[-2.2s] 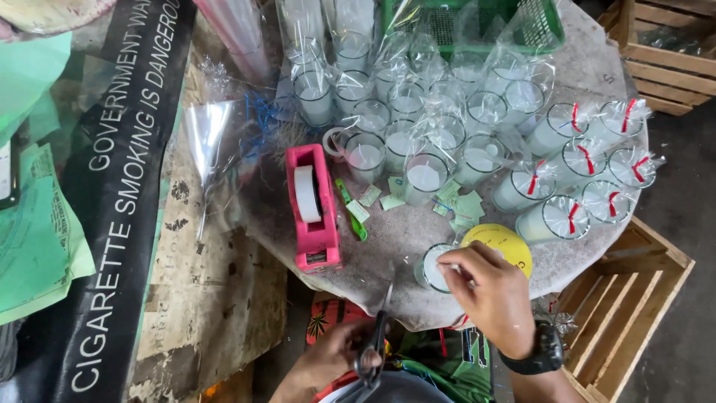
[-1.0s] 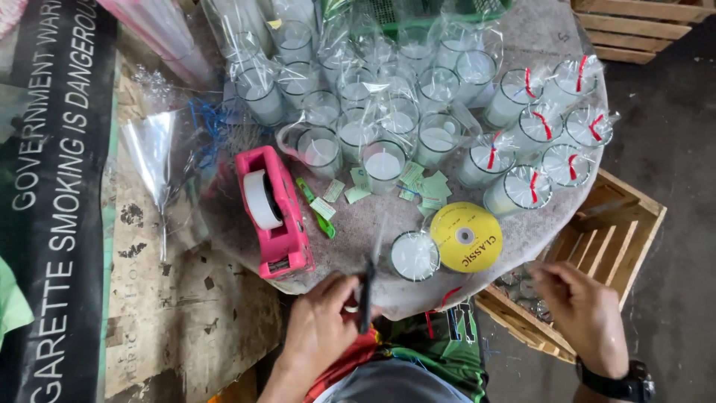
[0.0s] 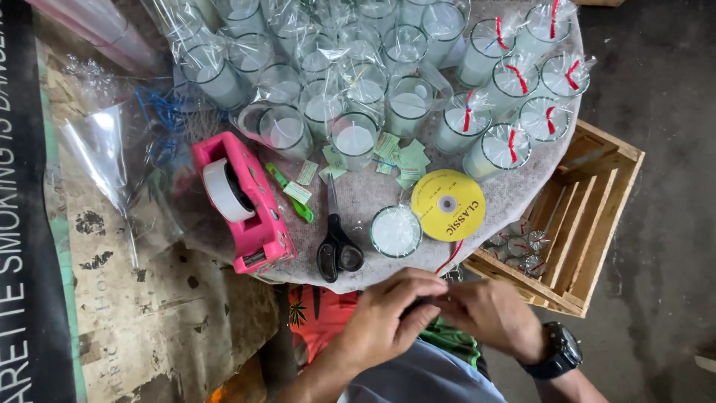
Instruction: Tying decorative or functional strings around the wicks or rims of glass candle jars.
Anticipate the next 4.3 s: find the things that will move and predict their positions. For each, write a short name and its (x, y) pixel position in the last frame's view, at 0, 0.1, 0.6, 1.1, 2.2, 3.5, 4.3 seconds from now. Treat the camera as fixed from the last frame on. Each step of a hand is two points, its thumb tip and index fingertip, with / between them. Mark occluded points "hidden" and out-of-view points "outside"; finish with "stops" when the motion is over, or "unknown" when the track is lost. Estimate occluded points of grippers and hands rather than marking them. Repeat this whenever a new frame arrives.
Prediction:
yellow ribbon spool: (447, 205) (447, 205) (447, 205) (447, 205) (416, 190) stops
red ribbon: (447, 263) (445, 267) (459, 257) (433, 269) (359, 218) (388, 258) (393, 238)
left hand: (437, 308)/(441, 286) (420, 301)/(426, 286) (482, 376)/(493, 357) (458, 349)/(470, 302) (351, 216)/(347, 220) (391, 265)/(387, 264) (388, 234)/(382, 232)
right hand: (435, 306)/(448, 307) (433, 294)/(441, 282) (416, 284)/(427, 246) (464, 340)/(456, 339) (436, 203)/(427, 183) (402, 253)/(375, 231) (411, 236)/(401, 231)

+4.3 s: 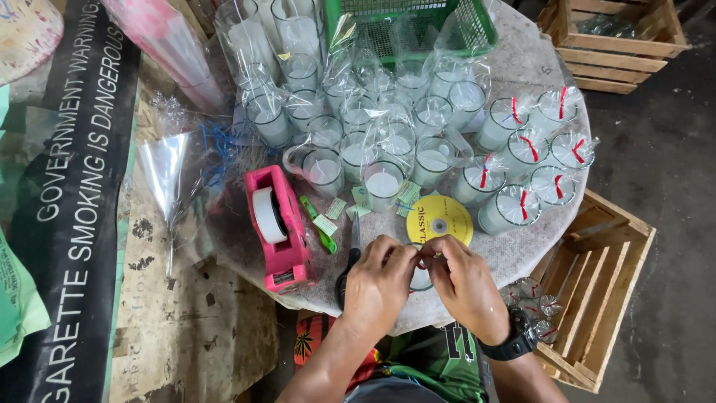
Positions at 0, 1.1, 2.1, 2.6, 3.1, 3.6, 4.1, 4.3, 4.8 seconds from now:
black-handled scissors: (354, 256) (354, 256) (354, 256) (354, 256) (354, 256) (354, 256) (364, 265) (366, 313) (412, 329)
cellophane-wrapped glass candle jar: (418, 271) (418, 271) (418, 271) (418, 271) (404, 268) (415, 253) stops
red ribbon: (421, 259) (417, 263) (419, 277) (410, 270) (411, 272) (417, 270) (424, 262) stops
left hand: (416, 256)/(411, 253) (408, 258)/(402, 263) (407, 300)/(396, 311) (400, 293)/(391, 295) (411, 298)/(397, 311) (393, 319)/(403, 295) (362, 297)/(350, 260) (372, 349)/(381, 316) (420, 380)/(419, 338)
right hand: (435, 261)/(426, 256) (427, 263)/(424, 264) (432, 255)/(431, 256) (416, 277)/(414, 232) (409, 253)/(400, 251) (428, 281)/(433, 230) (420, 286)/(440, 254) (431, 277)/(436, 268) (443, 267)/(443, 266)

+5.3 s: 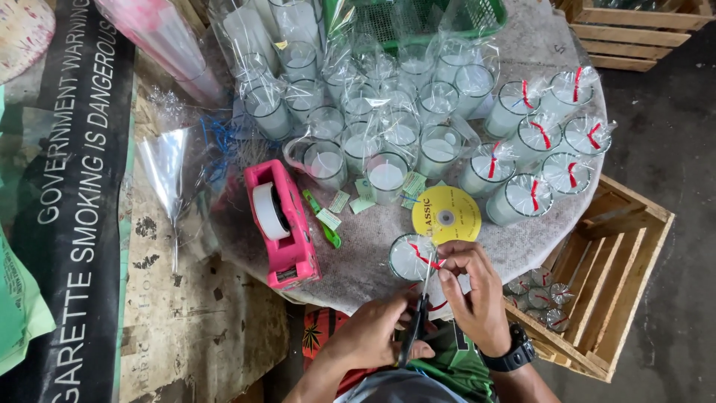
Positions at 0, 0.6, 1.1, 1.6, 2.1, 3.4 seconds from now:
black-handled scissors: (421, 308) (369, 294) (380, 249) (385, 251) (385, 240) (370, 319)
cellophane-wrapped glass candle jar: (413, 257) (413, 257) (413, 257) (413, 257) (413, 257) (506, 102)
red ribbon: (426, 260) (422, 258) (424, 261) (423, 254) (424, 243) (524, 88)
left hand: (431, 357)/(429, 288) (348, 311)/(350, 263) (345, 264)/(363, 231) (356, 267)/(359, 253) (356, 252)/(364, 227) (386, 323)/(367, 278)
right hand: (446, 271)/(446, 272) (434, 244)/(422, 229) (433, 237)/(430, 232) (425, 237)/(429, 235) (427, 231)/(425, 230) (489, 122)/(511, 71)

